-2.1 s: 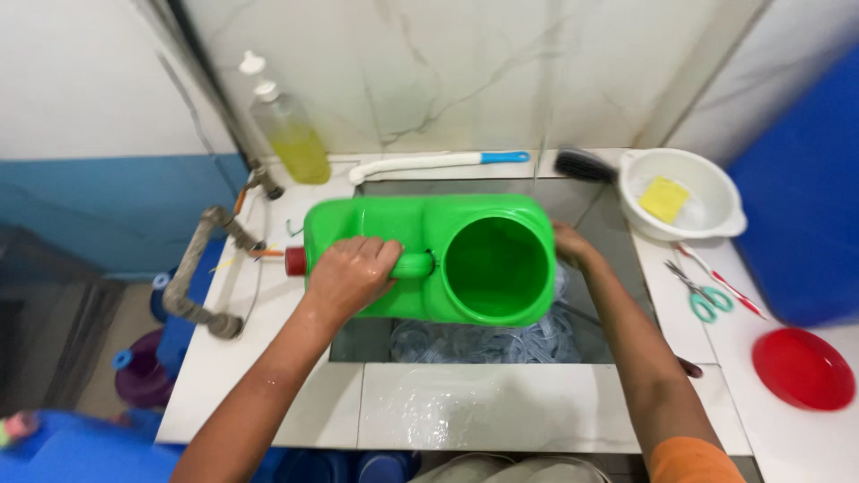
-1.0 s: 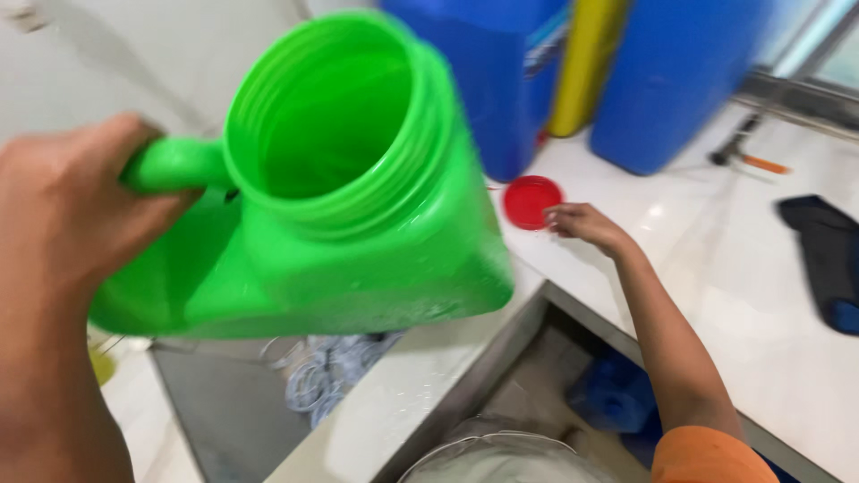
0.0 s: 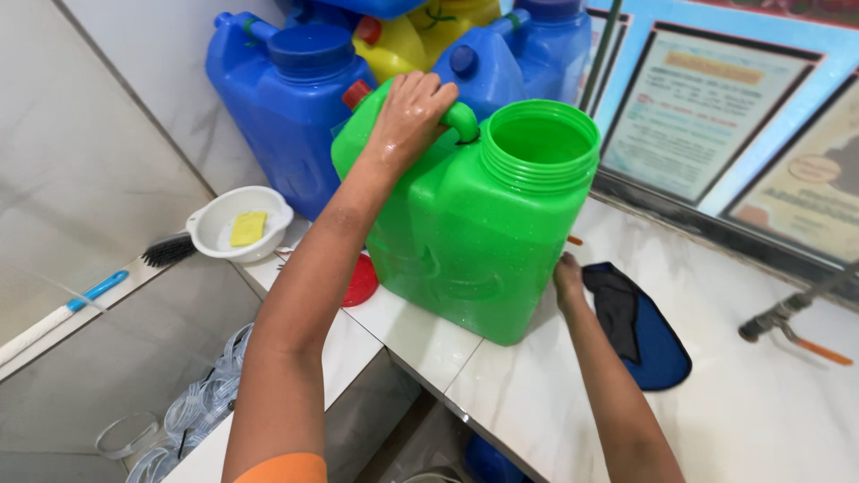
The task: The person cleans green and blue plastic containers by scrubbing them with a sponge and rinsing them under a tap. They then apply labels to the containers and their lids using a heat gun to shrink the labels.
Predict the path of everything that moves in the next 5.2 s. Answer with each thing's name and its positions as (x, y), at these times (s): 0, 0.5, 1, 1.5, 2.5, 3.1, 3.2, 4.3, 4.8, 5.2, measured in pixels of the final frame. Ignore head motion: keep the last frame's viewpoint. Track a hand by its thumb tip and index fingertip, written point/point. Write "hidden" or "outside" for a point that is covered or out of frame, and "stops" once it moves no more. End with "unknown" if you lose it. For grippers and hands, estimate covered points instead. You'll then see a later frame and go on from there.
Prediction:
large red screw lid: (356, 279) (356, 279) (355, 280) (189, 270) (244, 323) (689, 398) (710, 412) (755, 420) (758, 427) (788, 439)
large printed shrink band: hidden hidden hidden hidden hidden hidden hidden outside outside (846, 461)
orange tap lever: (573, 241) hidden hidden hidden hidden (560, 216) stops
left hand: (445, 127)/(450, 100) (380, 169)/(375, 136) (373, 309)/(371, 300) (217, 305)/(221, 299) (245, 313)/(249, 315) (671, 391)/(670, 396) (697, 400)/(695, 404) (747, 404)/(746, 408) (752, 402)/(756, 406) (776, 403)/(794, 416)
right hand: (555, 239)/(548, 235) (555, 209)/(549, 203) (568, 316)/(563, 316) (335, 325)/(322, 315) (402, 347)/(395, 336) outside outside outside outside outside

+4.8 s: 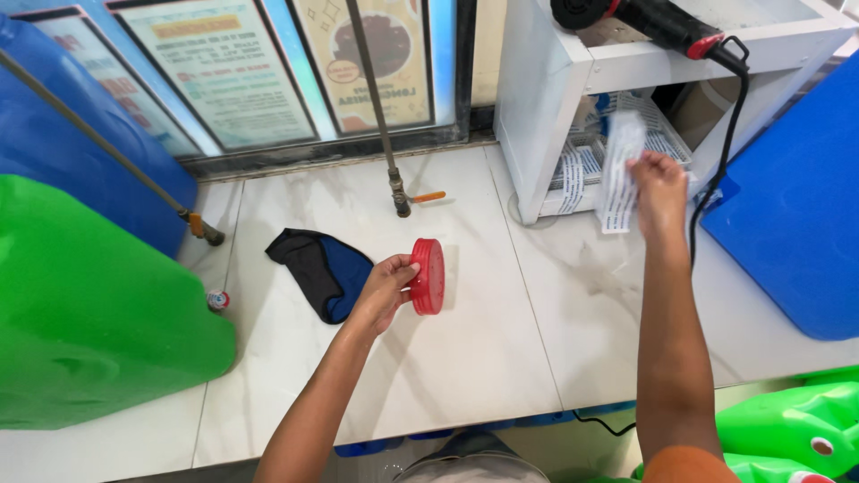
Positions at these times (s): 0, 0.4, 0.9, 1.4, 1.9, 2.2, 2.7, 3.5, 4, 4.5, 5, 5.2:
large red screw lid: (428, 276) (441, 271) (410, 281) (414, 253) (413, 250) (418, 251) (421, 258) (413, 230) (400, 219) (369, 210) (354, 204) (349, 208)
large printed shrink band: (621, 172) (471, 260) (419, 264) (407, 253) (407, 244) (413, 249) (418, 257) (416, 229) (405, 217) (372, 210) (354, 202) (349, 208)
red and black heat gun: (628, 16) (628, 16) (628, 16) (628, 16) (628, 16) (628, 16) (617, 11) (603, 3) outside (588, 176) (473, 324) (460, 335)
left hand: (417, 263)/(424, 262) (423, 254)/(439, 253) (389, 251)/(411, 250) (388, 248)/(397, 243) (375, 248)/(386, 239) (394, 257)/(406, 252) (405, 259)/(414, 246) (403, 215)/(413, 211) (394, 206)/(403, 198) (361, 199)/(366, 188) (339, 194)/(341, 189) (330, 197)/(333, 191)
right hand: (632, 158)/(643, 151) (479, 247)/(471, 235) (418, 262)/(415, 240) (440, 254)/(427, 234) (456, 250)/(448, 220) (443, 239)/(443, 213) (440, 245)/(431, 232) (613, 57)/(633, 19) (595, 33)/outside (596, 227)/(583, 200) (480, 338)/(484, 324) (472, 343)/(477, 328)

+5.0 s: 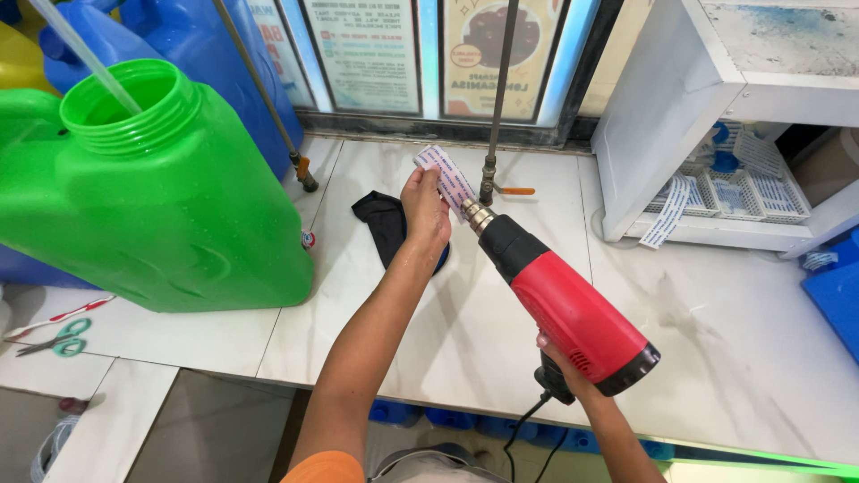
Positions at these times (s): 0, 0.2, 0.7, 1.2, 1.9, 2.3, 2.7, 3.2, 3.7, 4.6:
large red screw lid: (446, 181) (440, 184) (440, 184) (443, 188) (444, 206) (445, 196) (425, 189) (418, 191) (409, 195) (441, 181)
large printed shrink band: (446, 180) (440, 184) (436, 189) (432, 191) (430, 200) (432, 194) (419, 192) (415, 187) (410, 187) (442, 170)
red and black heat gun: (570, 306) (562, 307) (578, 305) (610, 284) (618, 255) (600, 258) (585, 281) (557, 298) (554, 309) (611, 278)
left hand: (434, 169)/(437, 165) (426, 170)/(429, 165) (408, 166)/(412, 164) (398, 175)/(407, 170) (403, 193)/(416, 183) (410, 182)/(424, 175) (396, 176)/(405, 173) (388, 190)/(403, 187) (378, 192)/(400, 179) (459, 225)/(475, 201)
right hand: (539, 337)/(545, 325) (532, 338)/(539, 326) (551, 344)/(550, 330) (595, 323)/(574, 319) (613, 292)/(584, 290) (590, 302)/(570, 298) (566, 328)/(558, 315) (532, 335)/(536, 318) (535, 343)/(543, 330) (577, 322)/(578, 303)

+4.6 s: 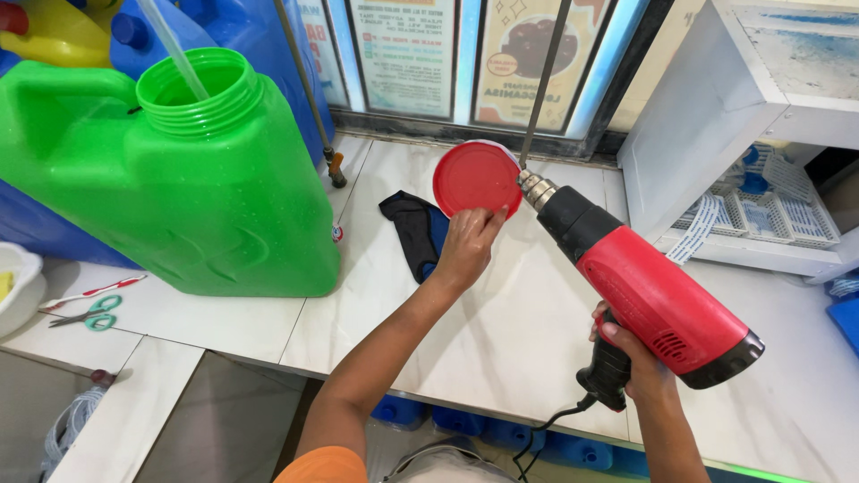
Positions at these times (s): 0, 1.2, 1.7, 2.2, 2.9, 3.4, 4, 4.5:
large red screw lid: (478, 182) (487, 214) (403, 223) (372, 273) stops
large printed shrink band: (481, 172) (484, 204) (412, 224) (374, 283) stops
red and black heat gun: (642, 288) (698, 272) (743, 176) (790, 76) (794, 74) (794, 74) (790, 60) (662, 63)
small printed shrink sleeve: hidden hidden hidden hidden hidden (691, 196) (595, 177) (238, 169)
left hand: (488, 228)/(507, 205) (453, 240)/(458, 232) (404, 251)/(401, 242) (438, 258)/(430, 236) (613, 259)/(613, 257) (673, 211)/(675, 215) (575, 183)/(569, 180) (258, 174)/(245, 175)
right hand: (604, 330)/(606, 311) (681, 320)/(657, 303) (686, 174)/(684, 160) (844, 81)/(857, 71) (768, 211)/(758, 208) (693, 233)/(691, 210) (788, 105)/(830, 91) unknown

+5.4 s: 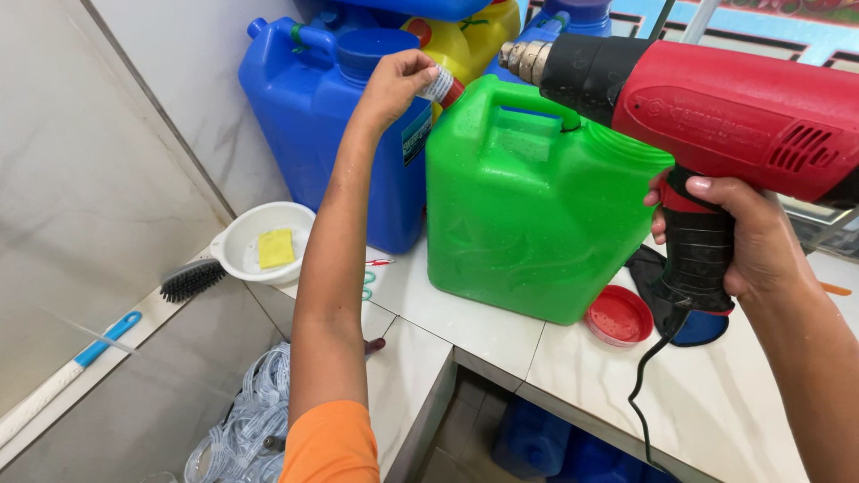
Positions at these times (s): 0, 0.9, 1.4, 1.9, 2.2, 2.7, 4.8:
red and black heat gun: (718, 118) (686, 91) (643, 72) (619, 71) (604, 71) (803, 177) hidden
left hand: (442, 65)/(444, 69) (465, 94)/(461, 66) (464, 100)/(449, 53) (440, 100)/(424, 61) (422, 106)/(407, 69) (479, 219)/(474, 191) (509, 418)/(492, 404)
right hand: (695, 184)/(668, 164) (656, 160)/(644, 144) (612, 138)/(619, 123) (583, 137)/(592, 119) (570, 136)/(579, 118) (804, 267)/(789, 248) (512, 335)/(500, 321)

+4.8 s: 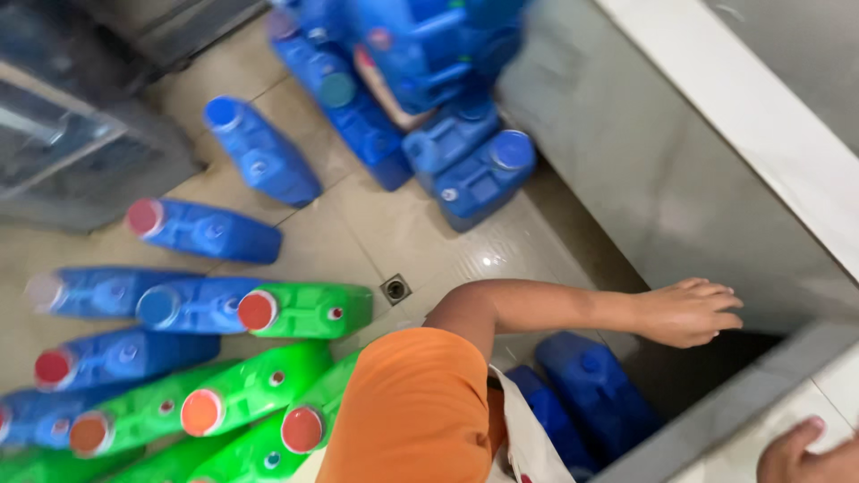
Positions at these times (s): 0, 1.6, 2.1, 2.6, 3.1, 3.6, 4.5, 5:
blue jerrycan with blue lid: (263, 153) (238, 152) (362, 39) outside outside outside stops
left hand: (718, 340)/(748, 329) (254, 171)/(251, 184) unknown
right hand: (804, 411)/(842, 407) (352, 122)/(340, 109) (666, 72)/(667, 55) outside outside outside outside outside

